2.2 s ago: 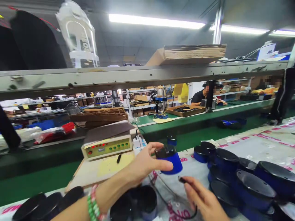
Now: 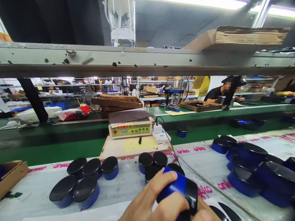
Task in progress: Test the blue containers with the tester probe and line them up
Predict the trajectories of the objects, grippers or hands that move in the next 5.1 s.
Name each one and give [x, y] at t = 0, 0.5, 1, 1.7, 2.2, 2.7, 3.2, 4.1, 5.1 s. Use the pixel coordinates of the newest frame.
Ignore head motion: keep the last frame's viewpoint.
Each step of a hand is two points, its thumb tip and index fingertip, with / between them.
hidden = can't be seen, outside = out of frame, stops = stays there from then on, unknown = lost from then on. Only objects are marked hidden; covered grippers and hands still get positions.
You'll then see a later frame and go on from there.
blue container with black lid: [146, 162] [146, 162] [146, 162] [146, 162] [143, 159] [156, 162] [141, 178] [112, 187] [116, 187]
blue container with black lid: [160, 160] [160, 160] [160, 160] [160, 160] [166, 160] hidden hidden [170, 159] [170, 159]
blue container with black lid: [152, 175] [152, 175] [152, 175] [152, 175] [152, 175] [152, 175] [152, 175] [152, 175] [159, 172]
blue container with black lid: hidden hidden [132, 183] [143, 189] stops
black tester probe with cable: hidden hidden [209, 166] [182, 171] [164, 153] [166, 154] [153, 161] [185, 145] [165, 173]

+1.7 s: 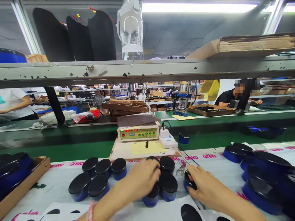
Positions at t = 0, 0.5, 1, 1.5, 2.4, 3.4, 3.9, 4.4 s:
blue container with black lid: [153, 163] [150, 162] [163, 164] [149, 176] [123, 185] [126, 185] [136, 181] [135, 172]
blue container with black lid: [167, 165] [173, 164] hidden hidden [177, 164] stops
blue container with black lid: [168, 186] [168, 186] [168, 186] [168, 186] [168, 186] [166, 176] [168, 181] [169, 181]
black tester probe with cable: [190, 176] [171, 157] [172, 157] [160, 163] [191, 150] [172, 177] [173, 183] [172, 183]
left hand: [158, 175]/[160, 166] [156, 171]/[154, 151] [176, 182]/[168, 149] [161, 200]/[150, 155] [125, 202]/[131, 171] [130, 200]/[129, 168] [140, 196]/[138, 166] [140, 180]/[137, 157]
right hand: [193, 183]/[190, 180] [170, 166]/[171, 162] [163, 164]/[160, 159] [150, 176]/[150, 167] [183, 153]/[192, 157] [166, 184]/[171, 186] [168, 187]/[166, 180] [168, 186]/[168, 182]

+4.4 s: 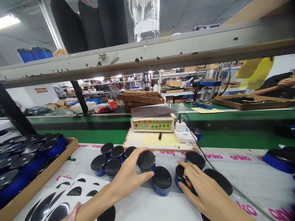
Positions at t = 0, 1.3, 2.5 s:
blue container with black lid: [146, 162] [131, 173] [131, 173]
blue container with black lid: [183, 177] [194, 168] [207, 175]
blue container with black lid: [162, 180] [173, 174] [167, 166]
black tester probe with cable: [187, 180] [207, 167] [235, 168]
left hand: [151, 171]/[148, 148] [175, 190]/[176, 162] [235, 199]/[234, 163]
right hand: [182, 181]/[181, 178] [193, 169]/[190, 155] [216, 173]/[204, 154]

